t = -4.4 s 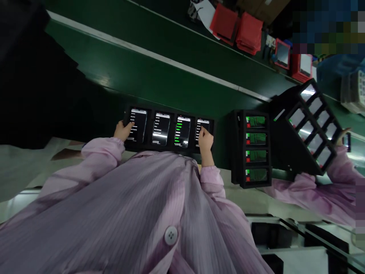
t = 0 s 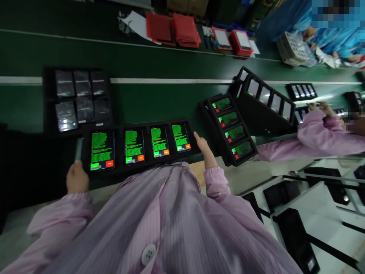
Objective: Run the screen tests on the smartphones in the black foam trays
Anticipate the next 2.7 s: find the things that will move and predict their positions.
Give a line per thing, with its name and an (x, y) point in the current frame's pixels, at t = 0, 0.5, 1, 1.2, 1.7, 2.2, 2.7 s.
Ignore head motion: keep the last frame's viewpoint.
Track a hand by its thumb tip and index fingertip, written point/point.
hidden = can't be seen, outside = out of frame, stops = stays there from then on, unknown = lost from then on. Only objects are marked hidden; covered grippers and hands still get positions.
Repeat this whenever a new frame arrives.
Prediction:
black foam tray with four smartphones: (144, 145) (210, 125) (232, 124) stops
right hand: (192, 132)/(192, 140) (248, 157)/(240, 155) (221, 142)/(218, 137) (149, 154)/(148, 146) (145, 150)/(145, 143) (159, 143)/(162, 138) (165, 142)/(166, 135)

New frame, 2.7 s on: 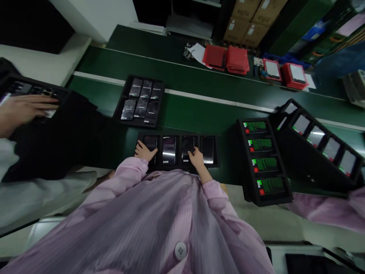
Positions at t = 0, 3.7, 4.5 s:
right hand: (189, 151)/(191, 146) (171, 161)/(168, 158) (167, 155)/(167, 150)

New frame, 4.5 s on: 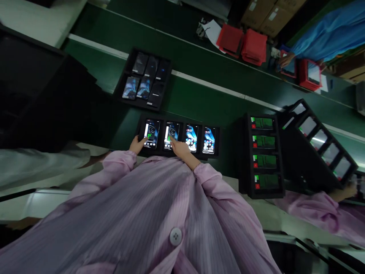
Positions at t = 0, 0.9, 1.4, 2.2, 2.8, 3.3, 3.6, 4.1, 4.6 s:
left hand: (148, 138)/(142, 135) (153, 136)/(137, 128) stops
right hand: (169, 142)/(169, 137) (170, 142)/(170, 138) (170, 142)/(170, 138) (170, 141)/(171, 136) (189, 152)/(188, 152) (190, 147)/(188, 150) (191, 144)/(189, 143) (191, 144)/(189, 141) (192, 143)/(191, 139)

